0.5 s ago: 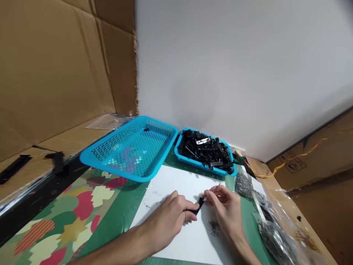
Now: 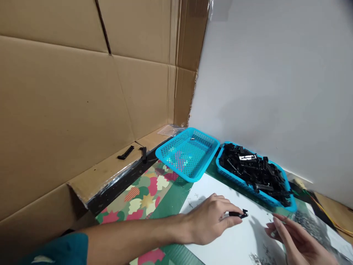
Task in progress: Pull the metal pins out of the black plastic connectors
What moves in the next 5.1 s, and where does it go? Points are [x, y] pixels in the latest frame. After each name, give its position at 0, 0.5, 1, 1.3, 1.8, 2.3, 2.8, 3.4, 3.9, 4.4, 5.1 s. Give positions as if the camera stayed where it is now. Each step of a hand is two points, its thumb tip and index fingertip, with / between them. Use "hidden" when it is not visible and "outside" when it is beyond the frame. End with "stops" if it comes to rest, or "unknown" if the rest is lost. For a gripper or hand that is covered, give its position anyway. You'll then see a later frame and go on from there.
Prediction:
black plastic connector: [237, 214] [251, 229] [245, 211] [245, 206] [258, 157] [278, 143] hidden hidden hidden hidden hidden
black plastic connector: hidden hidden hidden hidden hidden hidden hidden [331, 220] [255, 196] [236, 175] [235, 181]
thin metal needle tool: hidden hidden hidden hidden hidden [257, 203] [266, 203] hidden hidden hidden [212, 219]
left hand: [245, 225]/[248, 217] [246, 239]/[256, 228] [239, 213]/[244, 204] [235, 206]/[242, 194] [254, 155]/[249, 149] [279, 140]/[276, 143] [297, 187]/[299, 183] outside [250, 189]/[245, 191] [233, 172]/[232, 174] [237, 180]/[229, 187]

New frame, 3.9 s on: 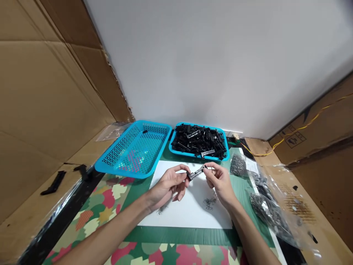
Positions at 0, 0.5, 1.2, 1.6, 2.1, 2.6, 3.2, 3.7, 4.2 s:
black plastic connector: [196, 173] [181, 163] [180, 169] [178, 166] [178, 167] [181, 170] [184, 177] [187, 181] [185, 173]
thin metal needle tool: hidden hidden [177, 201] [180, 202] [183, 203] hidden hidden hidden [194, 182]
left hand: [187, 174]/[189, 173] [177, 163]/[179, 162] [180, 169]/[178, 175] [181, 170]/[182, 177] [182, 173]/[182, 180] [185, 178]/[186, 184] [188, 185]/[186, 188] [187, 190]/[186, 194] [188, 184]/[187, 189]
right hand: [203, 168]/[201, 169] [189, 184]/[189, 188] [182, 204]/[180, 207] [185, 196]/[185, 199] [184, 203]/[181, 204] [187, 192]/[190, 195] [184, 185]/[185, 187] [185, 190]/[186, 189] [190, 182]/[188, 184]

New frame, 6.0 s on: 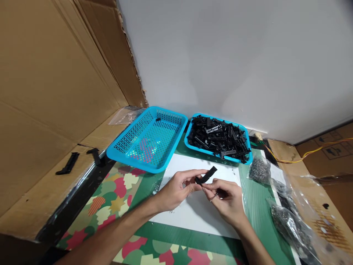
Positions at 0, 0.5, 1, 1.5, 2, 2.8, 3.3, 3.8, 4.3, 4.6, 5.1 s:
black plastic connector: [207, 176] [208, 178] [204, 177] [203, 182] [201, 185] [198, 184] [203, 182] [201, 184] [204, 181] stops
thin metal needle tool: [212, 196] [213, 188] [213, 181] [214, 175] [211, 174] [208, 174] [214, 170] [208, 178] [210, 185] stops
left hand: [205, 186]/[210, 172] [201, 177]/[210, 176] [201, 181]/[201, 177] [203, 186]/[201, 186] [203, 187]/[201, 187] [201, 186]/[203, 186] stops
right hand: [204, 189]/[202, 193] [210, 183]/[204, 181] [212, 176]/[210, 169] [210, 176]/[208, 177] [206, 178]/[205, 184] [205, 177]/[202, 181] [211, 173]/[208, 174] [205, 184]/[204, 190] [204, 186]/[208, 196] stops

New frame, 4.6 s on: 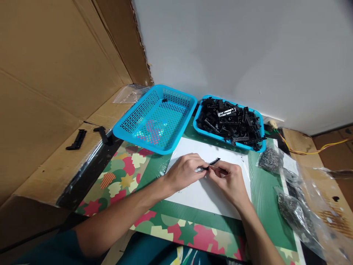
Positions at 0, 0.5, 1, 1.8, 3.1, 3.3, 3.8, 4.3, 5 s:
black plastic connector: [211, 164] [211, 164] [210, 164] [208, 167] [209, 163] [210, 163] [211, 158] [208, 161] [212, 156]
thin metal needle tool: [216, 169] [215, 169] [215, 166] [216, 160] [214, 165] [214, 165] [227, 161] [222, 163] [221, 167]
left hand: [206, 168]/[209, 169] [205, 168]/[209, 169] [208, 169]/[209, 168] [208, 169]/[208, 170] [206, 168]/[207, 168] [205, 167]/[208, 168] [210, 164]/[210, 158] [211, 164]/[212, 166] [209, 163]/[213, 159]
right hand: [210, 170]/[214, 179] [211, 170]/[214, 179] [214, 169]/[208, 168] [215, 159]/[215, 162] [211, 166]/[208, 169] [211, 167]/[209, 168] [219, 161]/[218, 162] [216, 163]/[213, 164] [218, 167]/[214, 166]

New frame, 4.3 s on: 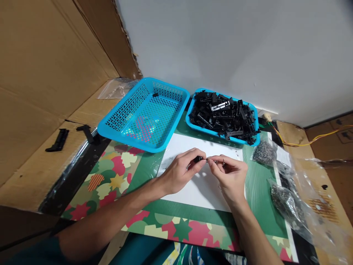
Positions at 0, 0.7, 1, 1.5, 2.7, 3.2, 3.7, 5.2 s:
black plastic connector: [201, 159] [205, 153] [206, 149] [201, 177] [205, 155] [207, 158] [203, 152] [211, 154]
thin metal needle tool: [216, 160] [214, 165] [212, 170] [212, 180] [219, 157] [224, 158] [220, 161] [215, 173]
left hand: [204, 161]/[206, 164] [202, 160]/[206, 156] [199, 158]/[207, 156] [193, 163]/[196, 175] [200, 159]/[202, 157] [203, 155]/[203, 154] [209, 161]/[205, 139] [194, 163]/[209, 164]
right hand: [209, 161]/[206, 161] [211, 164]/[207, 163] [212, 166]/[207, 168] [208, 173]/[204, 172] [214, 154]/[213, 160] [218, 155]/[216, 159] [214, 157]/[210, 159] [212, 170]/[206, 169]

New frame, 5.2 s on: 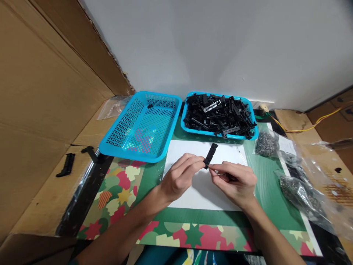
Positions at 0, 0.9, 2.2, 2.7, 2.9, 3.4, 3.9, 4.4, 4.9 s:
black plastic connector: [210, 155] [211, 159] [209, 164] [206, 165] [207, 165] [211, 163] [200, 148] [194, 145] [205, 155]
thin metal needle tool: [217, 174] [218, 174] [217, 154] [217, 153] [216, 154] [233, 148] [225, 180] [217, 176] [224, 167]
left hand: [195, 167]/[209, 166] [197, 167]/[205, 168] [205, 168]/[207, 165] [206, 169]/[209, 167] [206, 170]/[209, 168] [204, 167]/[204, 165] [201, 159]/[201, 157] [196, 155]/[197, 155] [207, 170]/[213, 171]
right hand: [213, 171]/[207, 171] [212, 174]/[207, 175] [219, 159]/[210, 158] [212, 157]/[211, 160] [210, 157]/[208, 164] [230, 149]/[226, 149] [228, 181]/[225, 181] [227, 176]/[227, 181] [219, 167]/[220, 168]

